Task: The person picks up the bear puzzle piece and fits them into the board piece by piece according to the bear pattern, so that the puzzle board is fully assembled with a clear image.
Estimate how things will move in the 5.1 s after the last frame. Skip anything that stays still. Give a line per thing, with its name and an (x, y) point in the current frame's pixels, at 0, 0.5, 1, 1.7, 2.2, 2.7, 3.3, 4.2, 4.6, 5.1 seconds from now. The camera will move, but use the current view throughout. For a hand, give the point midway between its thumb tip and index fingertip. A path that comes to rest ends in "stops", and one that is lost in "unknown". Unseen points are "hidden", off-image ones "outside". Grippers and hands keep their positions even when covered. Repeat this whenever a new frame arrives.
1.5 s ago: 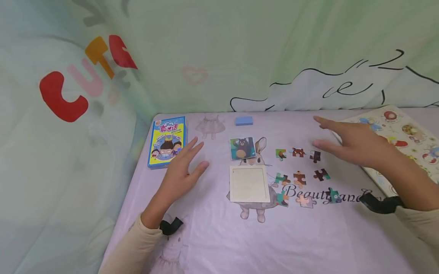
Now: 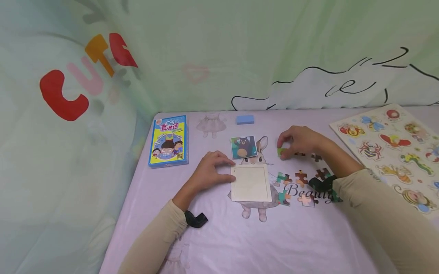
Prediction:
green corner puzzle piece: (281, 152) (282, 152) (283, 152) (274, 157) (263, 161) (254, 164) (243, 168) (239, 172) stops
right hand: (289, 152) (291, 152) (291, 148) (282, 153) (273, 156) (264, 161) (256, 165) (252, 169) stops

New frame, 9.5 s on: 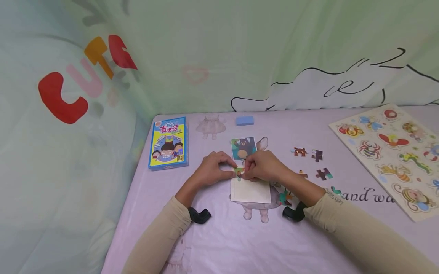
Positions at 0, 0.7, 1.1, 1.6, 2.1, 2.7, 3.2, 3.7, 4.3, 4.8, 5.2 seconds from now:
right hand: (255, 175) (255, 176) (255, 176) (260, 172) (278, 164) (295, 154) (306, 145) (309, 143) (305, 149) (307, 148) (308, 149)

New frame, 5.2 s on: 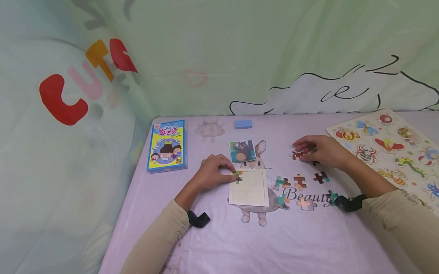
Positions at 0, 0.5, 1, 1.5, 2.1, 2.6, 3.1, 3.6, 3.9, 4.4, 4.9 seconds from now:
brown bear-face puzzle piece: (298, 155) (297, 154) (291, 159) (280, 166) (267, 176) (258, 181) (252, 182) (248, 182) (247, 181) (246, 178) (246, 177)
right hand: (306, 152) (306, 152) (301, 152) (293, 158) (280, 167) (270, 172) (264, 175) (261, 174) (260, 173) stops

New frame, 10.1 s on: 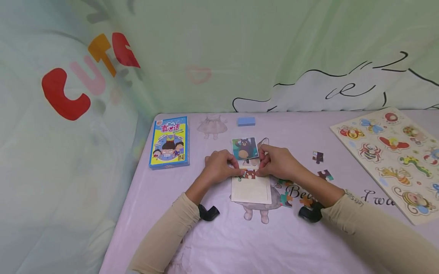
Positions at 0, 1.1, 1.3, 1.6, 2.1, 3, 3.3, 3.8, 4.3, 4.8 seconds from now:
right hand: (269, 168) (268, 168) (269, 168) (269, 168) (269, 168) (271, 165) (275, 162) (288, 161) (314, 150) (325, 150)

